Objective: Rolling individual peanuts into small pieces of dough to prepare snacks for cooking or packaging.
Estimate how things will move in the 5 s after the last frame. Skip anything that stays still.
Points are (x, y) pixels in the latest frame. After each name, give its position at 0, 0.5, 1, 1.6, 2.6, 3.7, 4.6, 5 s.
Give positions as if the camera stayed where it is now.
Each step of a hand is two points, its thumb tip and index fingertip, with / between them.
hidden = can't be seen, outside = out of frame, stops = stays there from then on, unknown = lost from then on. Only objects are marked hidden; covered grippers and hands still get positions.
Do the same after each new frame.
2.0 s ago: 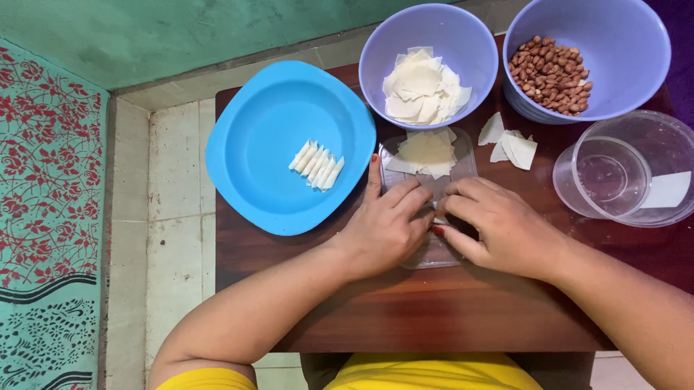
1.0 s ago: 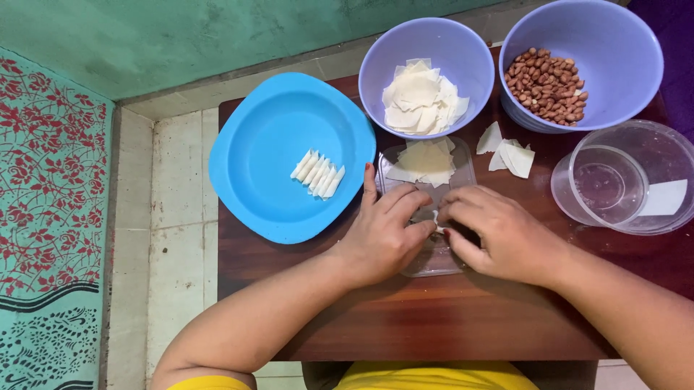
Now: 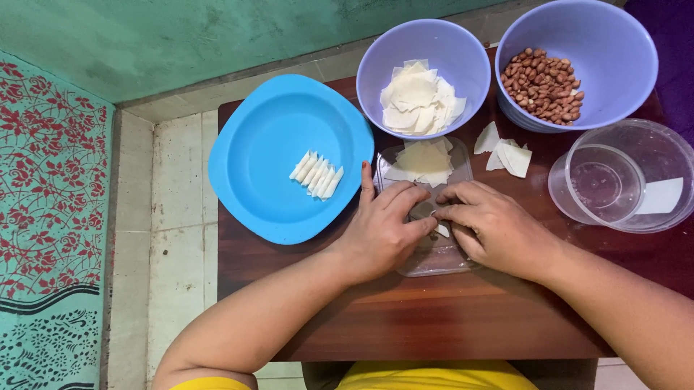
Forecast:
small rolled dough wrapper: (440, 229) (440, 228) (439, 221) (440, 224) (432, 217) (430, 207) (439, 203) (433, 210)
right hand: (452, 222)/(443, 217) (456, 223)/(441, 217) (473, 219)/(451, 205) (454, 225)/(451, 212) (479, 260)/(469, 196) (427, 226)/(420, 209) (429, 217)/(426, 205) (430, 216)/(421, 199)

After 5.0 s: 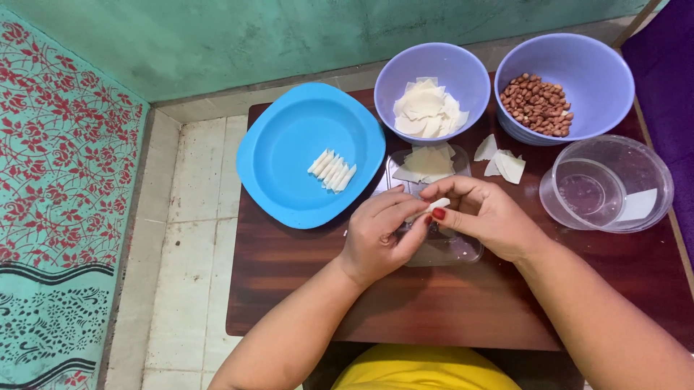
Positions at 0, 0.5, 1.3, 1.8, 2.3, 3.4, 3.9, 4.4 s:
small rolled dough wrapper: (434, 206) (432, 201) (430, 199) (370, 168) (308, 149) (309, 158) stops
left hand: (427, 215)/(429, 205) (422, 212)/(426, 203) (422, 210)/(427, 197) (362, 177)/(366, 163) (299, 157)/(305, 149) (300, 158)/(308, 152) stops
right hand: (430, 212)/(423, 197) (432, 211)/(428, 206) (432, 206)/(428, 205) (439, 188)/(429, 190) (423, 200)/(416, 202) (411, 219)/(406, 218) stops

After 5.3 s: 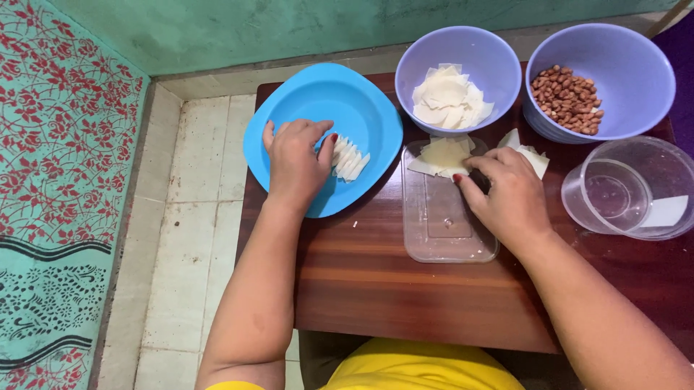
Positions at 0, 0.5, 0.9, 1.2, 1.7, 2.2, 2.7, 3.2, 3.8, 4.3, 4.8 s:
stack of thin dough pieces: (442, 156) (449, 162) (456, 175) (456, 179) (455, 176) (447, 163) (449, 164) stops
thin flat dough wrapper: hidden hidden hidden hidden hidden hidden hidden hidden (456, 178) (448, 201) (448, 221)
left hand: (332, 137)/(331, 124) (421, 181)/(421, 175) (438, 207)/(447, 188) (440, 207)/(441, 196) (441, 200)/(439, 191) (436, 200)/(437, 186) (430, 183)/(437, 172) (436, 177)/(435, 167) (445, 173)/(449, 168) (437, 193)/(445, 196) (438, 209)/(445, 213)
right hand: (463, 179)/(468, 164) (465, 179)/(472, 172) (480, 176)/(473, 175) (477, 170)/(483, 160) (492, 160)/(489, 157) (489, 174)/(489, 154) (488, 166)/(484, 148) (484, 174)/(477, 169) (478, 170)/(469, 161) (459, 200)/(460, 197) (459, 212)/(459, 204)

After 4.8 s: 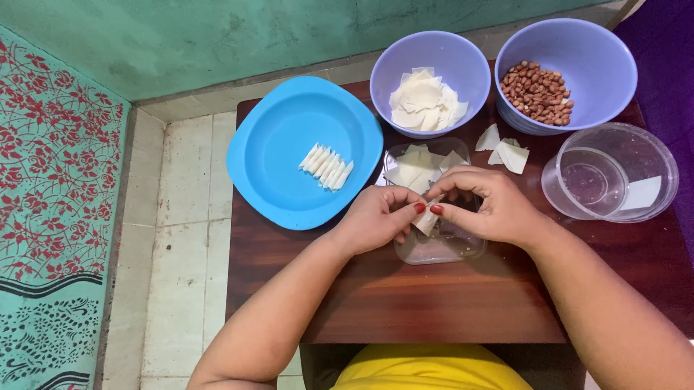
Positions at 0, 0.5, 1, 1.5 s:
left hand: (417, 208)/(424, 210) (420, 216)/(424, 205) (416, 215)/(421, 208) (420, 226)/(421, 230)
right hand: (436, 208)/(435, 201) (446, 198)/(438, 194) (447, 197)/(441, 193) (459, 201)/(436, 192)

